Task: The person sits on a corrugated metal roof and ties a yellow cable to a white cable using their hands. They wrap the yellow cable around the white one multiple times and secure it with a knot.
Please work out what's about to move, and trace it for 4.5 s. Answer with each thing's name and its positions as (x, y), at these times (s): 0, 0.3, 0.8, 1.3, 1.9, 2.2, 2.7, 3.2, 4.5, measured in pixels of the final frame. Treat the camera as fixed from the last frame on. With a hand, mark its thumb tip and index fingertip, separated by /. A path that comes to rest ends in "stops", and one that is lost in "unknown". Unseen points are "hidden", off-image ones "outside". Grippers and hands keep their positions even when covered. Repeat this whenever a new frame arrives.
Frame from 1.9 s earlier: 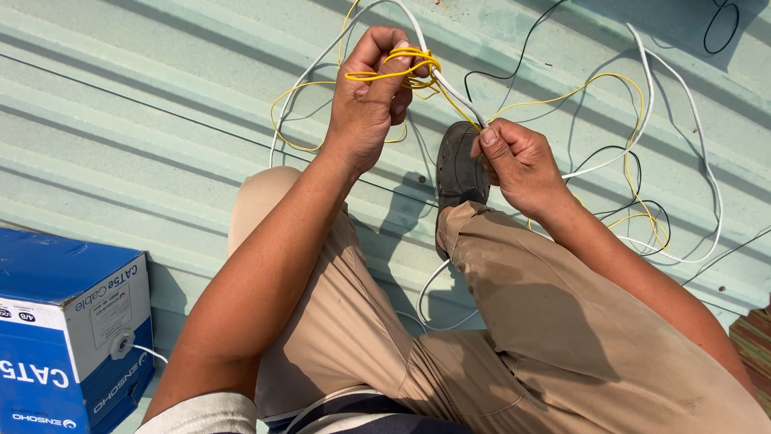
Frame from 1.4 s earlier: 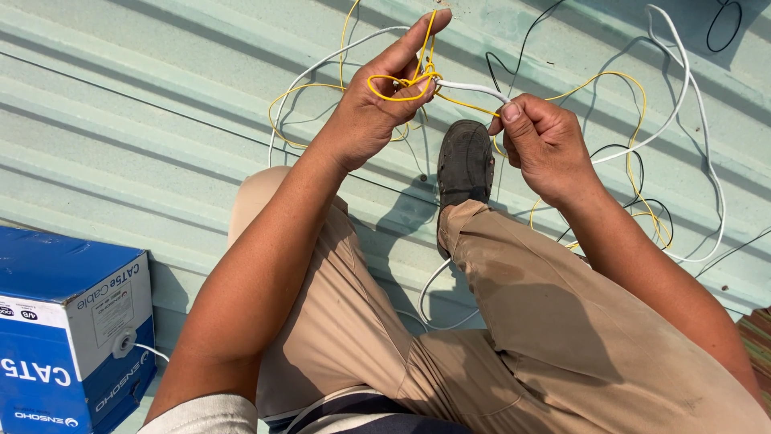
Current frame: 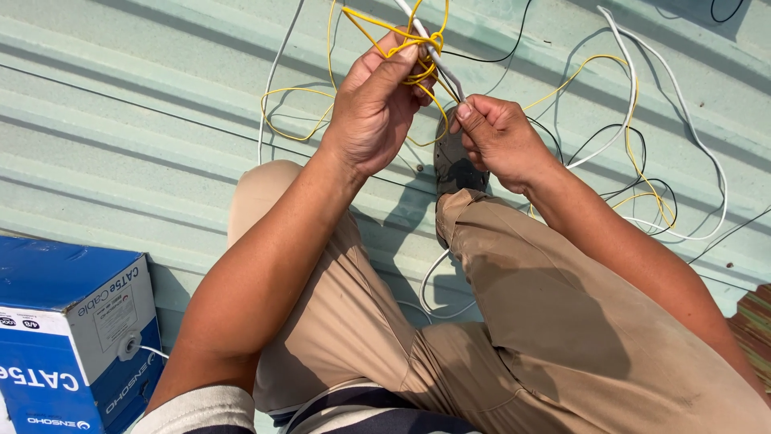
yellow cable: (424, 43) (420, 93) (440, 67) (434, 66) (430, 93) (425, 97) (432, 70) (393, 63) (335, 72)
white network cable: (448, 75) (474, 91) (465, 92) (455, 114) (448, 108) (449, 107) (467, 91) (452, 80) (413, 102)
left hand: (409, 54)/(426, 39) (454, 94)/(428, 90) (449, 78)/(444, 70) (434, 70)/(435, 58) (425, 78)/(429, 101) (421, 124)/(447, 90) (432, 142)/(410, 120) (440, 116)/(420, 21) (335, 36)/(353, 49)
right hand: (460, 106)/(459, 132) (489, 111)/(485, 136) (449, 146)/(448, 173) (457, 141)/(453, 169) (460, 120)/(458, 150) (467, 114)/(462, 145) (482, 106)/(476, 128) (480, 113)/(464, 135) (496, 115)/(492, 107)

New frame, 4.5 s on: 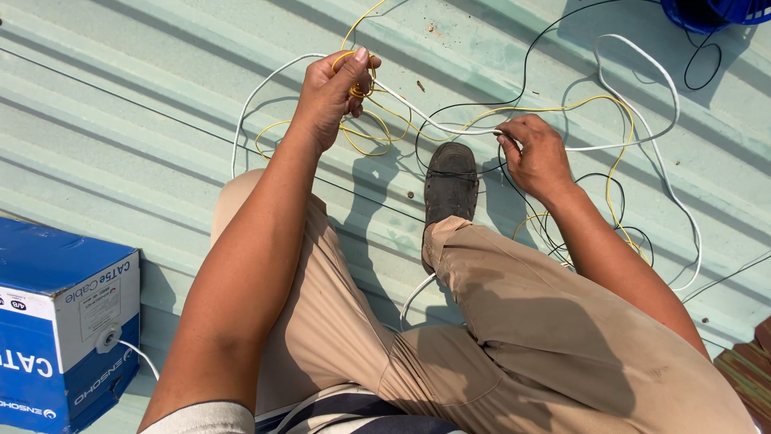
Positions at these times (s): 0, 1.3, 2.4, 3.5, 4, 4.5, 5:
yellow cable: (359, 84) (245, 109) (266, 111) (301, 146) (298, 139) (303, 135) (277, 96)
white network cable: (428, 119) (319, 78) (316, 112) (355, 167) (358, 151) (354, 163) (339, 76)
left hand: (363, 52)/(377, 65) (196, 107)/(229, 78) (246, 116)/(281, 106) (280, 127)/(304, 133) (269, 111)/(302, 129) (261, 121)/(301, 114) (248, 126)/(235, 48)
right hand: (504, 138)/(500, 130) (298, 158)/(297, 164) (283, 70)/(273, 61) (303, 101)/(289, 100) (285, 43)/(286, 51) (301, 9)/(310, 10) (311, 136)/(307, 125)

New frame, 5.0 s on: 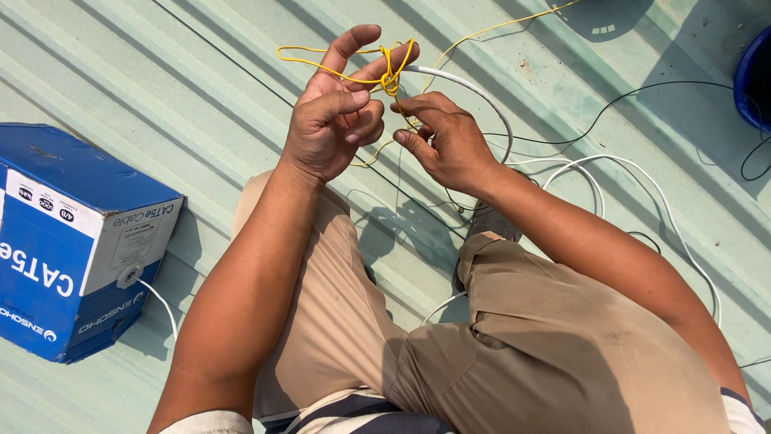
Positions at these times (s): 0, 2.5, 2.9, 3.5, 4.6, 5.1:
yellow cable: (389, 82) (389, 123) (379, 109) (395, 118) (409, 94) (405, 105)
white network cable: (464, 82) (435, 161) (440, 135) (452, 150) (454, 118) (455, 138)
left hand: (359, 105)/(371, 26) (389, 133)/(393, 64) (372, 128)/(375, 43) (393, 114)/(371, 22) (399, 90)/(388, 29) (399, 111)/(402, 78)
right hand: (403, 129)/(402, 117) (396, 89)/(398, 98) outside (420, 81)/(405, 72) (456, 65)/(463, 34) (439, 123)/(414, 74)

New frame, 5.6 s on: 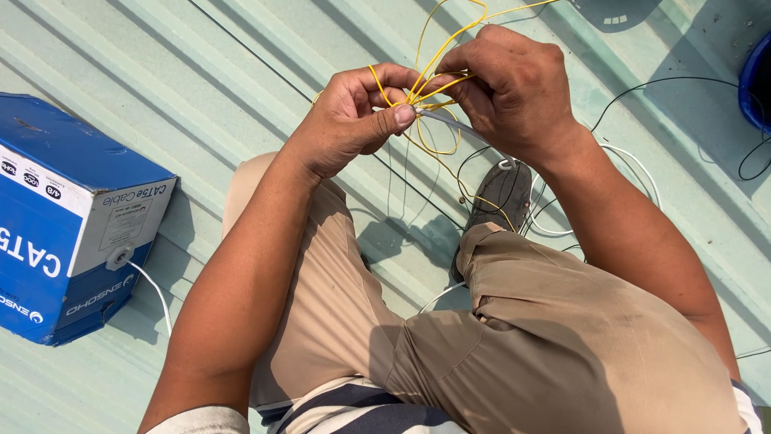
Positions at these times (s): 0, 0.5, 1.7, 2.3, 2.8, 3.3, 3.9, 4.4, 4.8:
yellow cable: (417, 101) (414, 109) (373, 133) (331, 133) (288, 133) (305, 123) (283, 137) (264, 148) (282, 146)
white network cable: (455, 123) (450, 140) (431, 160) (427, 188) (372, 166) (370, 156) (364, 141) (350, 134) (330, 91)
left hand: (410, 116)/(422, 87) (406, 118)/(403, 107) (371, 172)/(399, 129) (346, 160)/(375, 169) (297, 164)/(311, 148) (286, 144)/(296, 138) (209, 117)/(271, 119) (174, 219)/(268, 109) (202, 150)/(229, 100)
right hand: (429, 80)/(449, 75) (464, 143)/(462, 120) (739, 11)/(729, 35) (411, 134)/(296, 87) (309, 62)/(331, 71) (292, 36)/(277, 35) (294, 87)/(309, 84) (305, 106)/(284, 82) (295, 61)/(297, 58)

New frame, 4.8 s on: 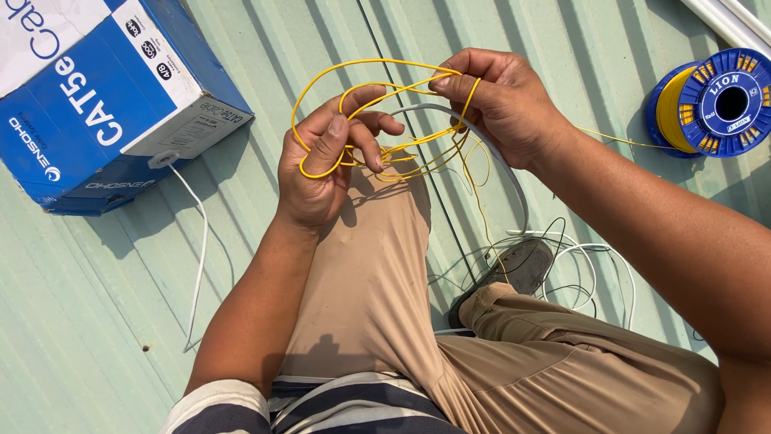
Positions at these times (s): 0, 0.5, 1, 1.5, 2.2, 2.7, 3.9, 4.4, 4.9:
yellow cable: (392, 147) (405, 191) (404, 207) (405, 171) (412, 200) (425, 138) (407, 194) (404, 195) (389, 154)
white network cable: (476, 130) (490, 142) (476, 189) (511, 207) (490, 171) (482, 190) (466, 187) (450, 198) (450, 161)
left hand: (340, 116)/(378, 88) (352, 200)/(349, 105) (311, 231)/(330, 156) (397, 217)/(386, 173) (371, 214)/(412, 161) (394, 133)/(406, 164) (358, 148)/(399, 175) (331, 105)/(345, 128) (264, 84)/(281, 104)
right hand: (439, 87)/(439, 86) (480, 116)/(442, 75) (457, 166)/(426, 132) (385, 182)/(379, 113) (509, 115)/(497, 125) (451, 169)/(438, 119) (466, 132)/(456, 130) (512, 150)/(508, 155) (529, 194)/(528, 205)

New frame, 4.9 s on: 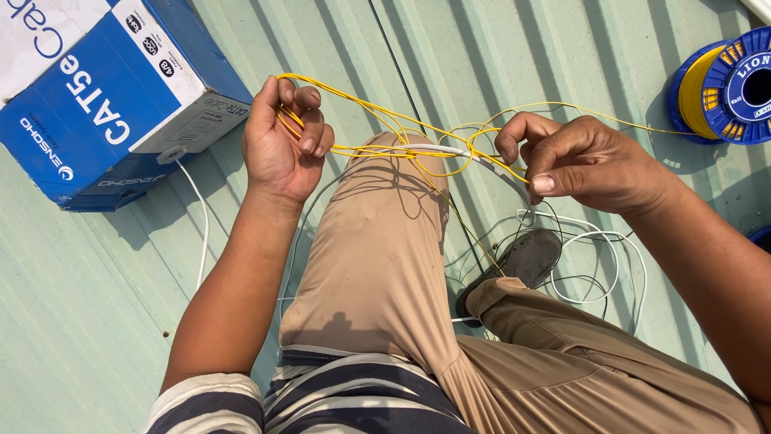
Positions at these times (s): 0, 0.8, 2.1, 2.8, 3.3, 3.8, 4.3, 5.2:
yellow cable: (392, 148) (385, 115) (416, 94) (427, 104) (392, 173) (328, 212) (337, 194) (330, 171)
white network cable: (458, 152) (458, 117) (463, 86) (490, 117) (438, 180) (388, 200) (381, 174) (331, 133)
left hand: (265, 82)/(282, 102) (252, 104)/(301, 104) (377, 193)/(396, 136) (387, 177)/(420, 126) (268, 167)/(288, 102) (166, 224)/(160, 157) (142, 159)/(116, 79) (198, 106)/(186, 33)
right hand: (542, 185)/(541, 196) (518, 147)/(569, 134) (461, 15)/(474, 25) (499, 23)/(502, 25) (493, 64)/(471, 55) (418, 157)/(413, 151) (409, 159)/(396, 136) (356, 176)/(363, 159)

